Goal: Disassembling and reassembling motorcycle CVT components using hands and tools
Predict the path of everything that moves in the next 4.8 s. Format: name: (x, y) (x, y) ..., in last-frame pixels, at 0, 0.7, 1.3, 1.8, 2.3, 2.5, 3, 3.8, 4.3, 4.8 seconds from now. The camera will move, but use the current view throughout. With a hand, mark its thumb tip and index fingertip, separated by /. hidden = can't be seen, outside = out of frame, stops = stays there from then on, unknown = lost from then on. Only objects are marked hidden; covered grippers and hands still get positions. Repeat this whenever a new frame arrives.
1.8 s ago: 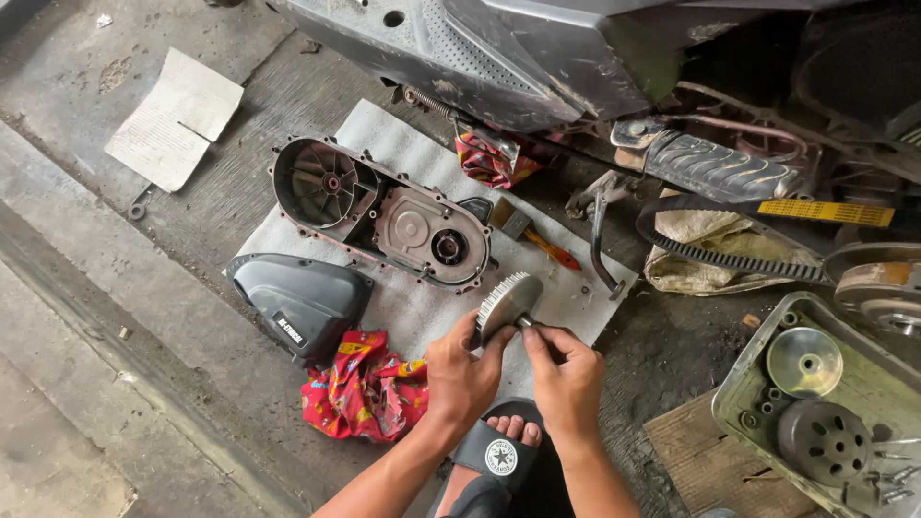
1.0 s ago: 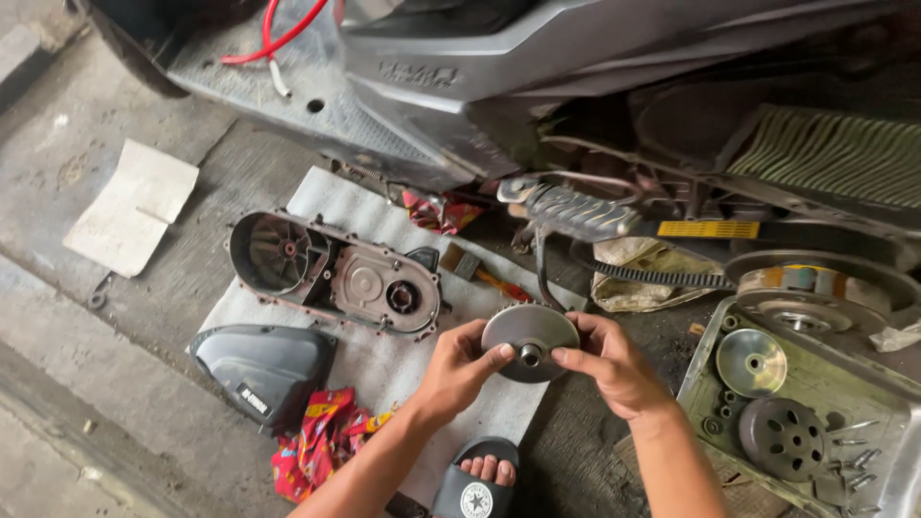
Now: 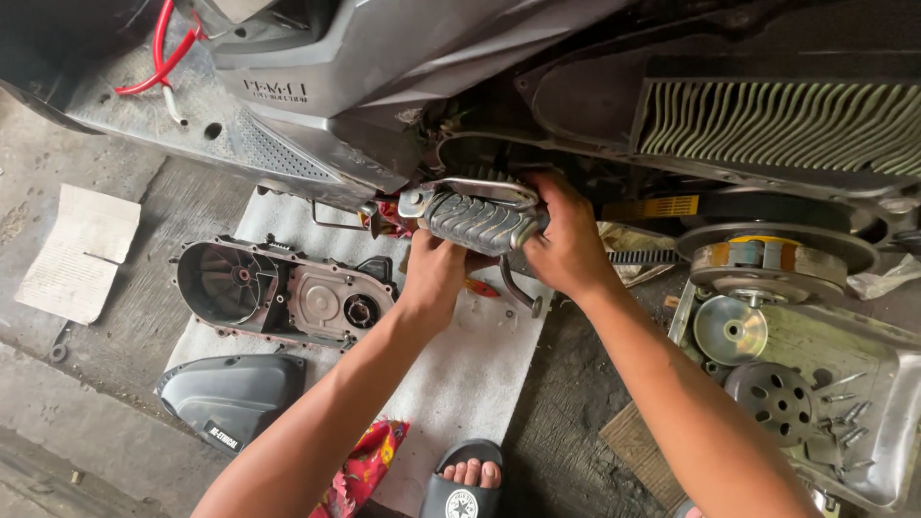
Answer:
black toothed drive belt with yellow label: (658, 207) (658, 207) (658, 207) (658, 207) (646, 196) (650, 193) (623, 162) (638, 161) stops
left hand: (477, 210)/(487, 211) (477, 189)/(491, 178) (473, 174)/(498, 154) (480, 172)/(502, 167) (544, 238)/(536, 232) (527, 235)/(510, 234) (489, 201)/(484, 217) (501, 192)/(496, 197) (502, 190)/(500, 189) (489, 200)/(487, 193)
right hand: (515, 216)/(509, 186) (503, 176)/(523, 144) (538, 143)/(545, 126) (530, 134)/(560, 131) (568, 205)/(569, 217) (563, 202)/(558, 217) (542, 162)/(547, 169) (599, 238)/(593, 239) (599, 202)/(605, 207) (577, 223)/(572, 240)

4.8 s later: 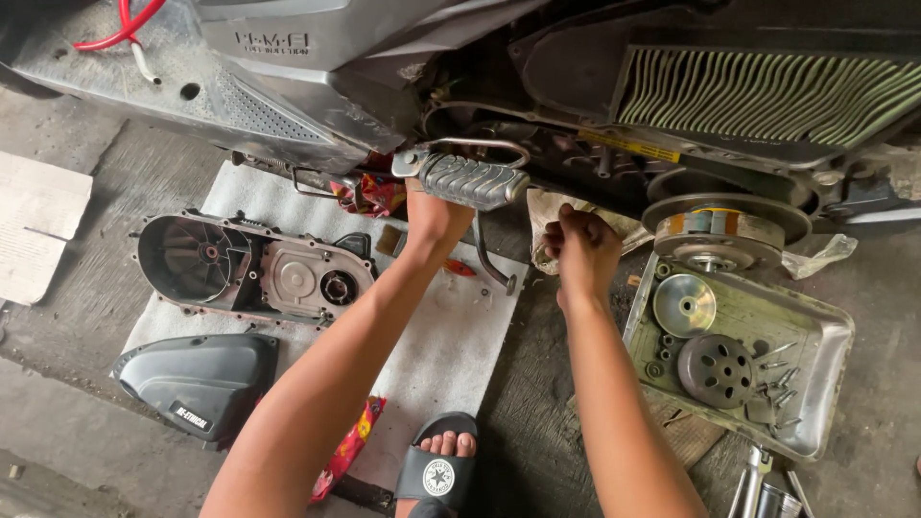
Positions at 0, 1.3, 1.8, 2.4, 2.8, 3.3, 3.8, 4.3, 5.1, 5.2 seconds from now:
black toothed drive belt with yellow label: (629, 147) (629, 145) (639, 150) (645, 155) (651, 152) (645, 165) stops
silver finned drive face plate: (685, 305) (685, 305) (685, 305) (685, 305) (685, 305) (685, 305) (685, 305) (685, 305) (708, 314) (712, 314)
left hand: (481, 178)/(479, 172) (508, 205)/(502, 206) (553, 120)/(501, 142) (548, 123)/(488, 144) (523, 162)/(499, 166) (417, 317)/(445, 323) (473, 374)/(481, 323) (627, 368)/(642, 367) (717, 311)/(714, 314) (713, 306)/(709, 310)
right hand: (565, 205)/(560, 222) (631, 152)/(594, 178) (626, 155)/(594, 165) (621, 180)/(570, 205) (579, 239)/(562, 239) (450, 320)/(471, 283) (504, 331)/(480, 361) (788, 327)/(780, 328) (730, 331)/(724, 331) (739, 327)/(732, 328)

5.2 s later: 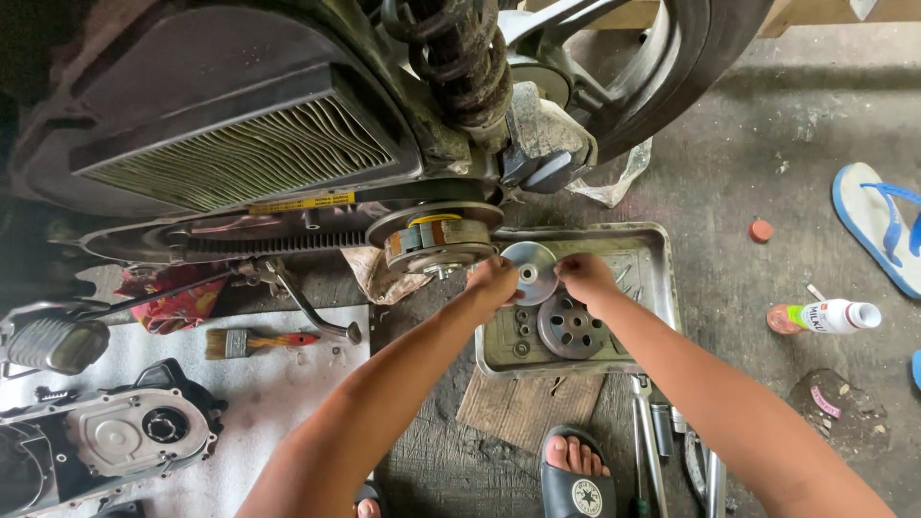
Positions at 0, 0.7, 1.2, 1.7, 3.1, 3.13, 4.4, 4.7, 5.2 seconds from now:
black toothed drive belt with yellow label: (302, 203) (302, 203) (302, 203) (302, 203) (302, 203) (302, 203) (283, 209) (271, 206) (288, 245)
silver finned drive face plate: (528, 273) (444, 385) (260, 408) (176, 342) (116, 286) (118, 284) (93, 270) stops
clutch and driven pulley assembly: (436, 239) (436, 239) (436, 239) (436, 239) (436, 239) (436, 239) (436, 239) (436, 239) (398, 215)
left hand: (511, 272)/(517, 274) (396, 354)/(418, 371) (252, 393)/(252, 382) (160, 353)/(135, 321) (140, 302)/(90, 287) (142, 302)/(93, 287) (173, 235)/(243, 264) (129, 234)/(220, 261) (162, 223)/(227, 256)
right hand: (557, 273)/(555, 275) (480, 375)/(475, 369) (319, 416)/(308, 417) (231, 336)/(239, 319) (205, 283)/(169, 266) (212, 283)/(177, 263) (259, 209)/(287, 241) (363, 285)/(433, 277) (365, 242)/(442, 227)

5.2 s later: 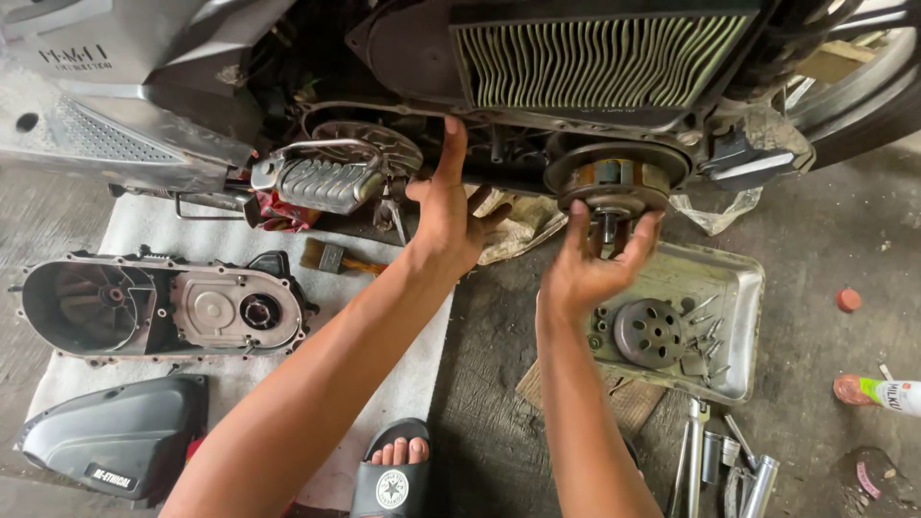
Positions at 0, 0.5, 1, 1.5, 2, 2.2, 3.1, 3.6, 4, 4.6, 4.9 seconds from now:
black toothed drive belt with yellow label: (511, 180) (518, 178) (519, 172) (511, 171) (529, 123) (530, 126) (521, 129) (499, 161) (495, 163) (508, 174) (498, 170)
left hand: (454, 123)/(432, 176) (468, 119)/(475, 146) (471, 129)/(477, 140) (481, 161)/(485, 169) (480, 187)/(479, 176) (472, 180)/(478, 177) (471, 141)/(474, 174) (461, 124)/(477, 157) (481, 128)/(486, 162) (471, 111)/(472, 160) (473, 122)/(484, 162)
right hand: (576, 198)/(659, 205) (549, 190)/(549, 175) (559, 132)/(569, 129) (566, 130)/(556, 133) (548, 139)/(535, 140) (552, 143)/(538, 141) (540, 136)/(539, 142) (540, 124)/(541, 125) (535, 125)/(533, 133) (545, 152)/(553, 144) (553, 122)/(541, 126)

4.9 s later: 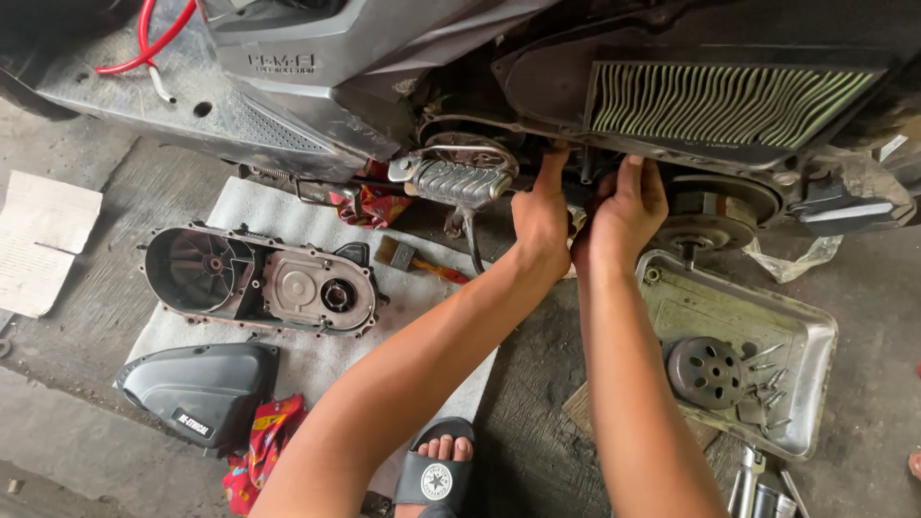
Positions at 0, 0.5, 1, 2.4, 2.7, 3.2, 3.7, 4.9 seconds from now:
black toothed drive belt with yellow label: (583, 187) (611, 157) (625, 155) (624, 157) (589, 196) stops
small metal washer: (651, 273) (651, 273) (651, 273) (651, 273) (651, 273) (651, 273) (671, 271) hidden
left hand: (564, 141)/(561, 179) (571, 138)/(555, 176) (567, 144)/(550, 172) (487, 174)/(471, 163) (493, 188)/(503, 174) (525, 169)/(476, 184) (517, 172)/(469, 172) (464, 175)/(459, 168)
right hand: (638, 149)/(625, 151) (616, 187)/(604, 193) (593, 149)/(581, 159) (603, 133)/(559, 157) (565, 183)/(544, 195) (656, 293)/(661, 294) (667, 271)/(679, 290) (491, 163)/(491, 173)

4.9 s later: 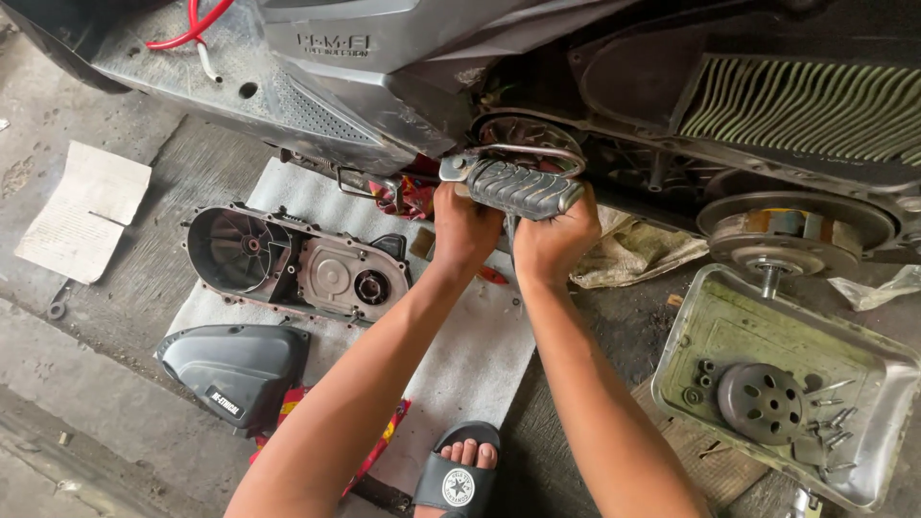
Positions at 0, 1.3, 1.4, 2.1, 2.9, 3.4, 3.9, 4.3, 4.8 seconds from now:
small metal nut: (705, 380) (705, 380) (705, 380) (705, 380) (705, 380) hidden hidden hidden (722, 353)
left hand: (511, 178)/(506, 169) (506, 175)/(490, 172) (508, 174)/(492, 170) (526, 196)/(509, 174) (557, 177)/(515, 167) (525, 292)/(504, 254) (563, 347)/(555, 307) (563, 349)/(556, 311) (561, 362)/(556, 326)
right hand: (543, 168)/(542, 178) (534, 153)/(549, 177) (535, 155)/(552, 178) (531, 196)/(558, 190) (743, 413)/(739, 401) (694, 359)/(695, 343) (699, 392)/(700, 379) (688, 350)/(687, 334) (684, 347)/(687, 338)

